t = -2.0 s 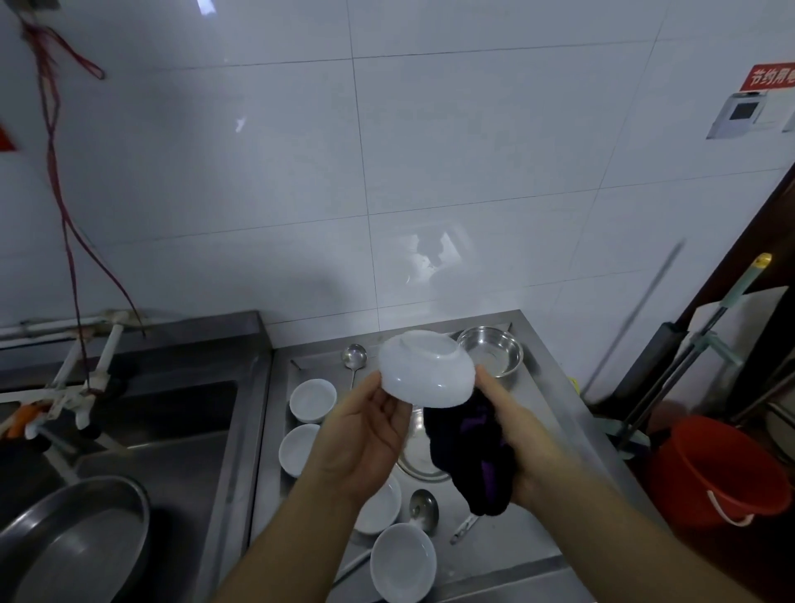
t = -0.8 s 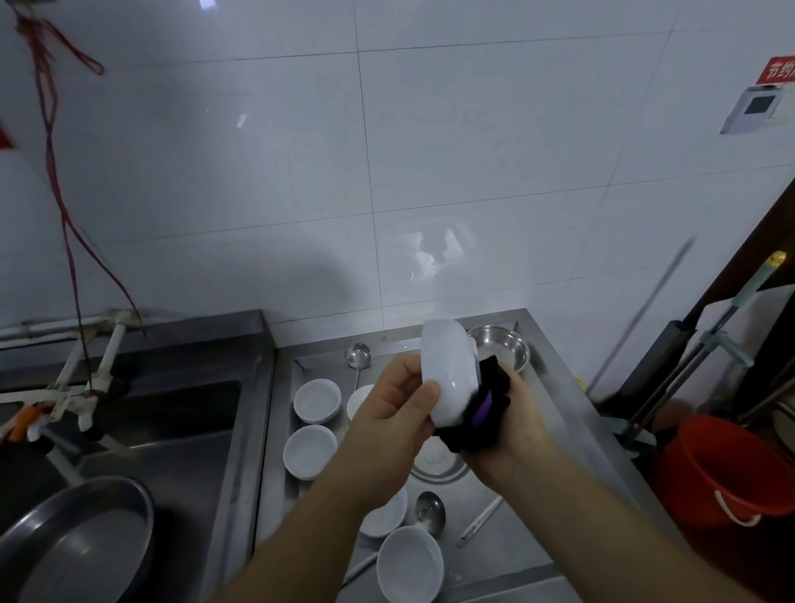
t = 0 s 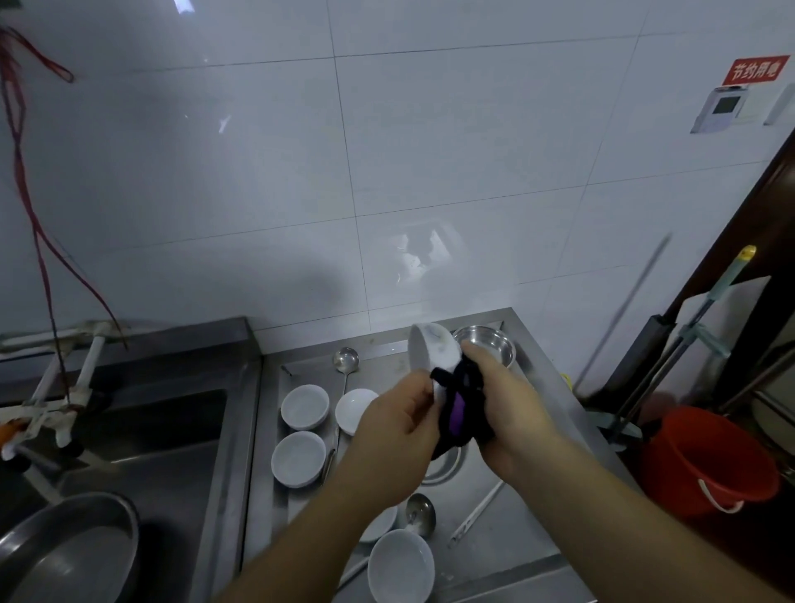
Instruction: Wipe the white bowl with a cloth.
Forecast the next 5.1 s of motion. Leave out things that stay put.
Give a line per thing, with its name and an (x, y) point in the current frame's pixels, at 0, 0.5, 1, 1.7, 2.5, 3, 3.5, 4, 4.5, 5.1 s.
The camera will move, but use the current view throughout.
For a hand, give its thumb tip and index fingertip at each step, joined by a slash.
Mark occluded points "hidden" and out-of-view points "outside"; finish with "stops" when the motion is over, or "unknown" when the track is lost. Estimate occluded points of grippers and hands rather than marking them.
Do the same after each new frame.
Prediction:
white ceramic bowl: (434, 358) (445, 388) (512, 392) (542, 373) (512, 397) stops
white ceramic bowl: hidden (557, 515) (557, 515) (557, 515) (557, 515) (557, 515) (558, 512) (537, 459) (497, 374) (441, 390)
black and purple cloth: (458, 405) (486, 426) (547, 432) (578, 383) (540, 406) (556, 413) (596, 451) (587, 428) (533, 360) (470, 390)
left hand: (450, 395)/(452, 407) (466, 426)/(463, 430) (473, 401)/(477, 399) (519, 385)/(512, 383) (491, 411)/(492, 402) (501, 415)/(490, 418) (542, 503)/(538, 495) (533, 465)/(535, 466) (509, 374)/(501, 377) (441, 371)/(464, 372)
right hand: (457, 346)/(443, 355) (473, 379)/(474, 380) (548, 382)/(533, 385) (565, 373)/(572, 364) (534, 402)/(537, 396) (547, 407)/(554, 405) (582, 440)/(588, 435) (579, 414)/(574, 405) (525, 369)/(520, 336) (464, 400)/(439, 361)

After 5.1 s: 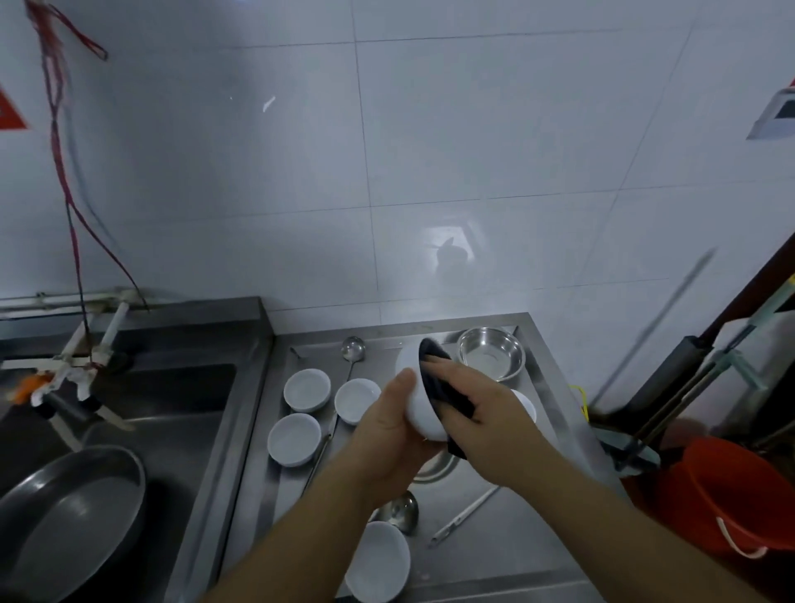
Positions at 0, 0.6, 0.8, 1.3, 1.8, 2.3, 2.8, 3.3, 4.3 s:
white ceramic bowl: (420, 389) (397, 382) (392, 390) (389, 396) (387, 405) (402, 401) (422, 390) (409, 378) (412, 431)
black and purple cloth: (445, 393) (461, 431) (447, 425) (417, 397) (427, 467) (441, 440) (453, 443) (446, 459) (432, 378)
left hand: (417, 370)/(447, 374) (405, 370)/(405, 348) (402, 380)/(407, 363) (403, 384)/(402, 366) (393, 393)/(399, 374) (418, 412)/(398, 360) (399, 386)/(400, 365) (366, 382)/(394, 371) (395, 426)/(411, 418)
right hand: (438, 402)/(416, 360) (414, 382)/(396, 387) (410, 376)/(398, 393) (420, 366)/(410, 367) (409, 419)/(393, 424) (422, 384)/(396, 374) (445, 352)/(415, 369) (462, 368)/(422, 388) (421, 344)/(416, 339)

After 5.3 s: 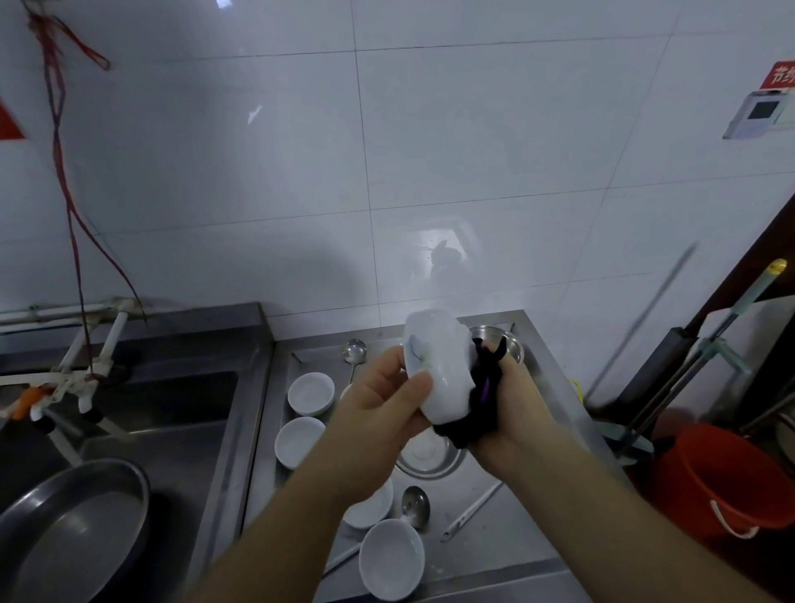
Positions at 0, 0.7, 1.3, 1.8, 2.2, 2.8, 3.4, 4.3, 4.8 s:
white ceramic bowl: (439, 366) (430, 348) (463, 374) (519, 399) (542, 386) (531, 389) (513, 398) stops
black and purple cloth: (479, 397) (459, 389) (501, 416) (554, 435) (585, 407) (569, 396) (548, 400) (502, 432) (440, 520)
left hand: (427, 373)/(439, 348) (444, 378)/(459, 364) (485, 414)/(485, 416) (480, 410)/(493, 406) (516, 395)/(521, 386) (509, 397)/(515, 386) (492, 406)/(492, 398) (438, 477)/(437, 473) (362, 560)/(360, 553)
right hand: (475, 340)/(440, 348) (463, 345)/(445, 346) (486, 370)/(483, 368) (548, 391)/(534, 391) (568, 384)/(567, 385) (556, 387)/(563, 384) (537, 397)/(546, 392) (505, 450)/(509, 436) (444, 539)/(441, 520)

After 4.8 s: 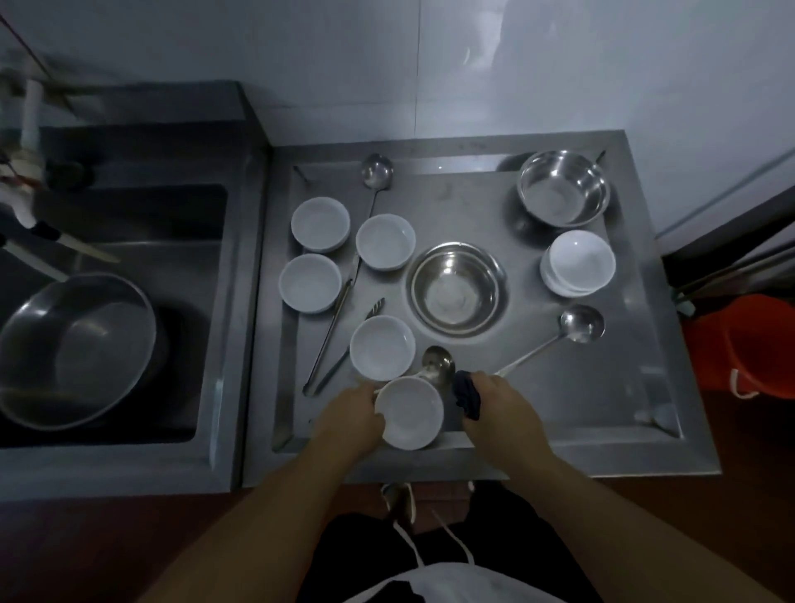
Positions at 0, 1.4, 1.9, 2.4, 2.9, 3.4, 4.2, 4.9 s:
white ceramic bowl: (409, 413) (347, 283) (323, 280) (347, 257) (319, 255) (337, 263) (394, 229) (334, 238)
black and purple cloth: (467, 394) (380, 294) (358, 289) (421, 382) (394, 282) (402, 388) (467, 340) (428, 329)
left hand: (377, 416)/(375, 405) (326, 282)/(368, 284) (280, 247)/(400, 227) (340, 242)/(380, 193) (301, 260)/(372, 207) (337, 259)/(365, 197) (290, 229)/(371, 275) (308, 224)/(324, 206)
right hand: (470, 414)/(468, 393) (371, 300)/(365, 255) (359, 305)/(260, 247) (400, 280)/(329, 294) (376, 222)/(347, 210) (377, 265)/(313, 248) (497, 176)/(423, 179) (454, 228)/(442, 234)

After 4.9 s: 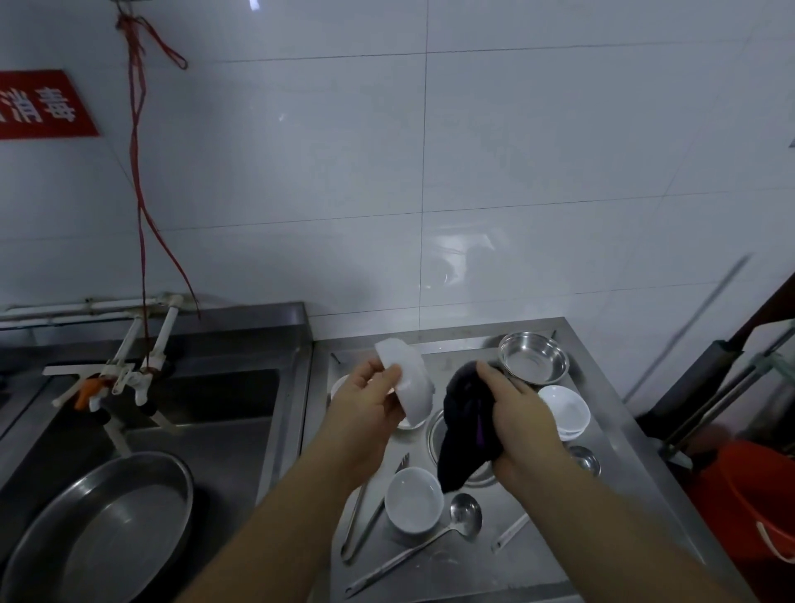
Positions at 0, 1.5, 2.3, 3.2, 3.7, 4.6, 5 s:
white ceramic bowl: (406, 379) (436, 376) (459, 357) (445, 360) (486, 393) (590, 387) (606, 397)
black and purple cloth: (468, 425) (473, 361) (492, 380) (477, 388) (516, 433) (642, 402) (646, 406)
left hand: (395, 371)/(402, 362) (412, 356)/(433, 341) (457, 388)/(466, 363) (463, 402)/(460, 402) (472, 393)/(470, 366) (558, 392)/(561, 385) (583, 400)/(589, 392)
right hand: (474, 366)/(468, 370) (470, 323)/(433, 331) (481, 340)/(458, 348) (475, 342)/(475, 343) (513, 391)/(512, 388) (625, 385)/(632, 373) (633, 399)/(634, 385)

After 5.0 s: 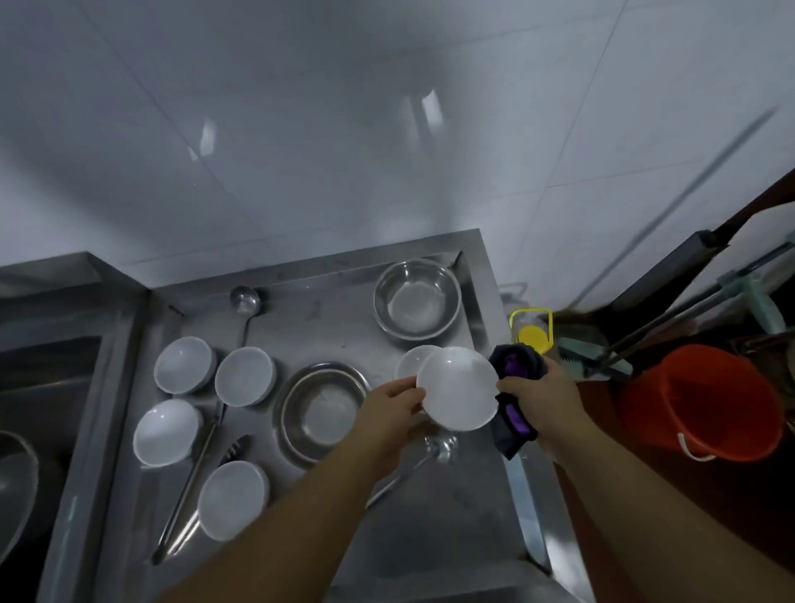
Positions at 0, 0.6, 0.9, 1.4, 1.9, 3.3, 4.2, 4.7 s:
white ceramic bowl: (458, 388) (434, 374) stops
white ceramic bowl: (234, 500) (234, 500) (234, 500) (234, 500) (234, 500) (189, 494) outside outside
black and purple cloth: (514, 397) (478, 374) (473, 375) (476, 386) (342, 482) (139, 549) outside outside
left hand: (422, 397)/(433, 385) (400, 379)/(403, 370) (395, 376)/(399, 366) (369, 412)/(371, 401) (265, 497)/(276, 487) (162, 522)/(172, 512) outside/(64, 471) outside
right hand: (497, 387)/(509, 361) (468, 376)/(479, 360) (463, 376)/(473, 361) (467, 404)/(475, 393) (347, 503)/(342, 481) (141, 525)/(124, 508) outside outside

